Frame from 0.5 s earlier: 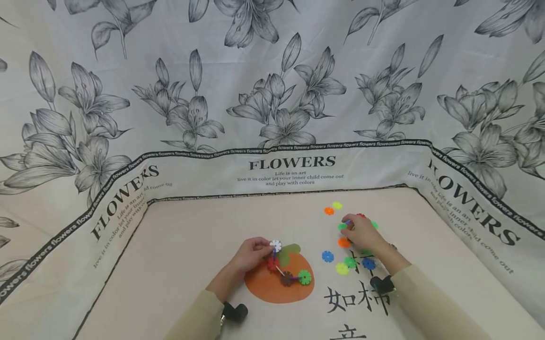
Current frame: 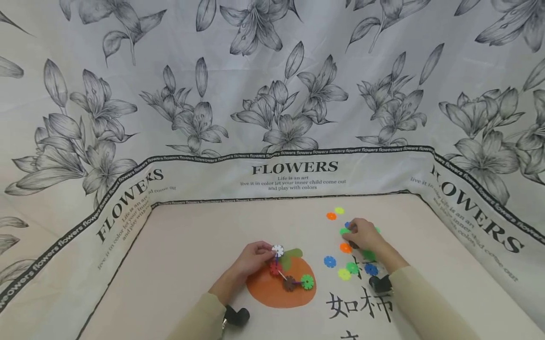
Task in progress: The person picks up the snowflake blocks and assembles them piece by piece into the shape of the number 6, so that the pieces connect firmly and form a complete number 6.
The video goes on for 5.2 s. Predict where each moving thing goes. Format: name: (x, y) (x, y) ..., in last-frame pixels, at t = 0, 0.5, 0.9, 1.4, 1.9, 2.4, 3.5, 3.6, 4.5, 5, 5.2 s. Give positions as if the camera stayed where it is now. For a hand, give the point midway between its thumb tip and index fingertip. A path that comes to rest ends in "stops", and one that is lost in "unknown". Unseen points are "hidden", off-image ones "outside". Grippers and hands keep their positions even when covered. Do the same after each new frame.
green snowflake block: (344, 231) (325, 235) (293, 241) (283, 243) (281, 245) stops
right hand: (354, 232) (334, 236) (305, 243) (294, 243) (290, 244) (289, 244) (290, 246) (289, 246) (334, 216) (338, 215) (339, 215)

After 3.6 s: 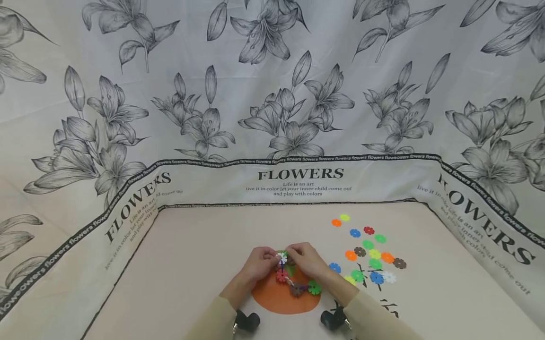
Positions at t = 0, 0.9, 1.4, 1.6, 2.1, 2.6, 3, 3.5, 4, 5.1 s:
orange snowflake block: (336, 223) (336, 223) (336, 221) (336, 221) (334, 222) (317, 233) (298, 244) (295, 244) (294, 247) (292, 248)
right hand: (293, 251) (339, 222) (344, 222) (344, 221) (344, 224) (326, 232) (309, 242) (306, 243) (304, 245) (302, 247)

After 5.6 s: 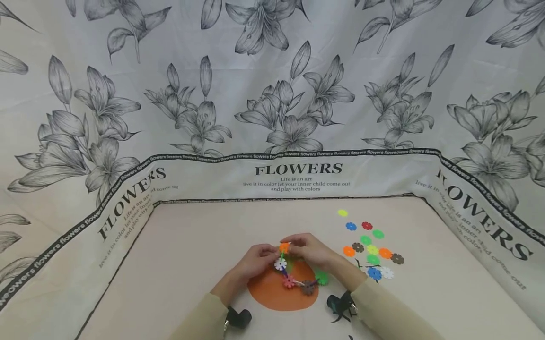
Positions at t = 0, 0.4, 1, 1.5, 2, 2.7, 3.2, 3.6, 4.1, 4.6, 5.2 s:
orange snowflake block: (348, 251) (348, 251) (348, 251) (348, 251) (346, 249) (310, 244) (290, 244) (287, 245) (286, 247) stops
right hand: (293, 244) (291, 245) (333, 243) (356, 250) (356, 249) (318, 240) (301, 241) (299, 244) (295, 243) stops

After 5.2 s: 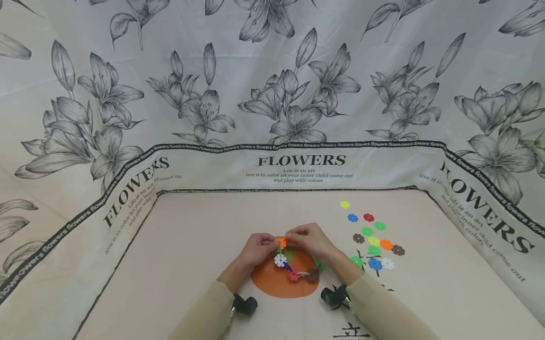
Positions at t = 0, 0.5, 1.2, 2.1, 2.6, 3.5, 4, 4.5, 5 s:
brown snowflake block: (359, 238) (359, 238) (358, 239) (354, 235) (321, 232) (295, 233) (291, 233) stops
right hand: (295, 235) (296, 237) (369, 235) (359, 235) (329, 230) (303, 232) (300, 232) stops

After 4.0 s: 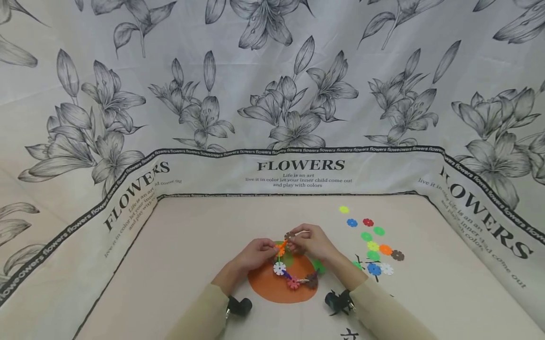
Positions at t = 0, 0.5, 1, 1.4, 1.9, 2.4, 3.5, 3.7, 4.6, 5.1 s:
green snowflake block: (280, 261) (277, 260) (276, 259) (286, 264) (284, 271) stops
orange snowflake block: (280, 251) (279, 250) (277, 250) (282, 256) (278, 264) stops
orange snowflake block: (284, 246) (282, 246) (282, 244) (283, 249) (279, 255) stops
brown snowflake block: (290, 237) (288, 237) (286, 237) (285, 239) (281, 245) stops
green snowflake block: (373, 256) (373, 256) (373, 256) (373, 256) (373, 256) hidden (371, 254) (372, 253) (315, 237) (291, 240)
right hand: (299, 236) (298, 237) (296, 237) (294, 238) (294, 242) (344, 234) (381, 254) (382, 254) (322, 235) (300, 237)

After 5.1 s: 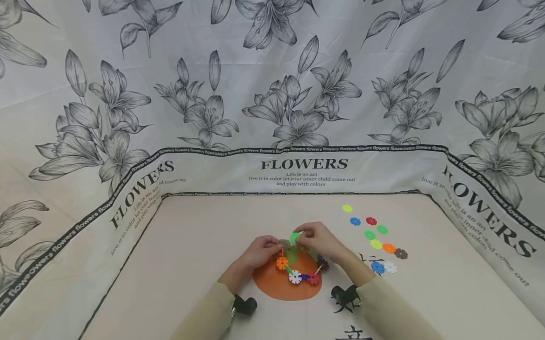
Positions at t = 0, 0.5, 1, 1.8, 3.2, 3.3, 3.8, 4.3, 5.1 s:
blue snowflake block: (336, 257) (336, 257) (336, 257) (336, 257) (336, 257) (336, 257) (336, 257) (336, 256) (313, 233)
right hand: (304, 235) (298, 236) (299, 237) (296, 239) (306, 232) (318, 232) (360, 256) (345, 255) (323, 231)

